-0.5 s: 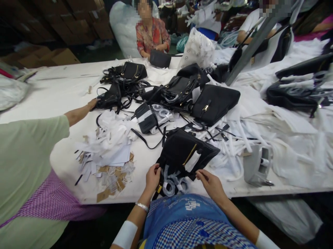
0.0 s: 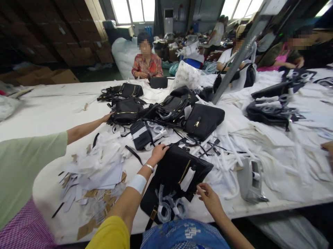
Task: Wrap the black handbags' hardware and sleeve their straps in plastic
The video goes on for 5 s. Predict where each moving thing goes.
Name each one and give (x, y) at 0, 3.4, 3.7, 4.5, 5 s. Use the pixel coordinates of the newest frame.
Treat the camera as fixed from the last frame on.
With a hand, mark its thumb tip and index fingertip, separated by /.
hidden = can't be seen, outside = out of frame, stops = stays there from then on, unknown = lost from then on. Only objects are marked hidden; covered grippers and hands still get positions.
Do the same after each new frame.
black handbag with gold zipper: (176, 178) (164, 163) (166, 171) (190, 167) (211, 164)
white wrapping paper: hidden (149, 171) (158, 157) (183, 173) (195, 192)
left hand: (169, 147)/(168, 148) (147, 163)/(150, 160) (156, 151)/(155, 145) (181, 166)/(178, 162) (191, 180)/(186, 176)
right hand: (198, 187)/(199, 187) (186, 162)/(178, 152) (195, 166)/(186, 161) unknown

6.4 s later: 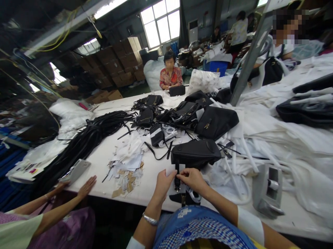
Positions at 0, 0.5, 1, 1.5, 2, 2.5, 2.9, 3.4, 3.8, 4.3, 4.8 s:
white wrapping paper: (174, 177) (176, 180) (174, 179) (173, 179) (173, 178) (168, 182) (166, 183) (165, 185) (166, 181) (170, 179) (169, 177)
left hand: (177, 170)/(176, 170) (175, 169)/(174, 168) (175, 171)/(174, 169) (173, 175)/(173, 174) (173, 176)/(176, 175) (171, 181)/(171, 177) (169, 185)/(169, 181) (168, 186)/(168, 181) (166, 183)/(166, 176) (166, 191)/(169, 177) (166, 189)/(170, 176)
right hand: (177, 175)/(179, 180) (182, 172)/(181, 172) (177, 170)/(176, 172) unknown

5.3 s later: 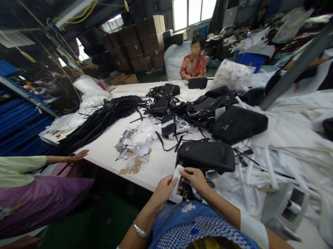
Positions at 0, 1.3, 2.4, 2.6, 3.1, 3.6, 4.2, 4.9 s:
black handbag with gold zipper: (204, 160) (199, 158) (201, 158) (201, 158) (203, 158) (204, 157) (203, 158) (197, 155)
white wrapping paper: (176, 182) (178, 171) (177, 172) (176, 171) (176, 174) (177, 173) (179, 181) (175, 171)
left hand: (177, 177)/(180, 178) (182, 175)/(180, 179) (179, 173)/(179, 178) (178, 173)/(179, 177) (179, 175)/(180, 178) (179, 174)/(180, 179) (182, 179)/(183, 184) (177, 167)/(180, 168)
right hand: (180, 170)/(180, 177) (313, 235)/(301, 230) (193, 174)/(192, 178) (179, 167)/(181, 173) (182, 172)/(182, 175) (184, 173)/(185, 176) (175, 174)/(174, 172) (183, 177)/(184, 174)

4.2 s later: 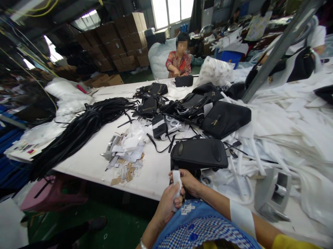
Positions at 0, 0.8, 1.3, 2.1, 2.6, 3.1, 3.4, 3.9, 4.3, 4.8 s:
black handbag with gold zipper: (198, 157) (192, 155) (194, 155) (193, 154) (188, 154) (189, 155) (189, 154) (193, 155) stops
white wrapping paper: (176, 185) (172, 175) (171, 169) (172, 170) (166, 171) (167, 171) (167, 172) (170, 171) (169, 174) (171, 176)
left hand: (180, 183)/(181, 188) (173, 170)/(176, 171) (168, 169)/(168, 164) (169, 177)/(175, 177) (166, 181)/(166, 181) (167, 181)/(168, 181) (167, 181)/(168, 182) (169, 181)/(171, 181) (168, 183)/(171, 183) (169, 185)/(174, 185)
right hand: (172, 178)/(170, 176) (180, 180)/(180, 177) (174, 188)/(175, 185) (172, 182)/(172, 185) (237, 182)/(234, 178) (299, 209)/(290, 210) (288, 224)/(284, 224) (201, 185)/(199, 189) (166, 179)/(172, 187) (170, 182)/(177, 186)

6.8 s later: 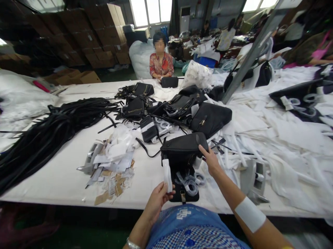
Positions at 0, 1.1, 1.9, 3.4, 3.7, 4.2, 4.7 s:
black handbag with gold zipper: (184, 154) (160, 164) (164, 177) (164, 177) (167, 175) stops
white wrapping paper: (167, 175) hidden (188, 193) (188, 193) (188, 193) (188, 193) hidden
white paper sleeve: (197, 162) (197, 162) (197, 162) (152, 177) (160, 177) stops
left hand: (168, 183)/(172, 185) (146, 188)/(144, 193) (166, 143)/(165, 140) (155, 155)/(158, 155) (160, 171)/(162, 168) (158, 173)/(162, 171) (162, 171)/(164, 172)

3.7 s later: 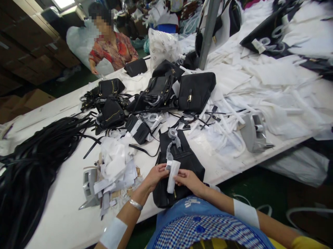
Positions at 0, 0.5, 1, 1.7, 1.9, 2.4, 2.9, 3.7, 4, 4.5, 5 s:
white paper sleeve: (173, 176) (170, 177) (173, 177) (174, 178) (174, 178) (171, 178) (167, 179) (166, 179) (165, 180) (165, 178) (165, 176)
right hand: (174, 178)/(172, 176) (171, 175)/(174, 176) (172, 174)/(175, 176) (172, 168)/(174, 169) (173, 168)/(174, 169) (172, 171)/(173, 170) (172, 171)/(173, 170) (173, 166)/(176, 166) (171, 166)/(176, 165) (174, 165)/(175, 166) (172, 167)/(168, 163)

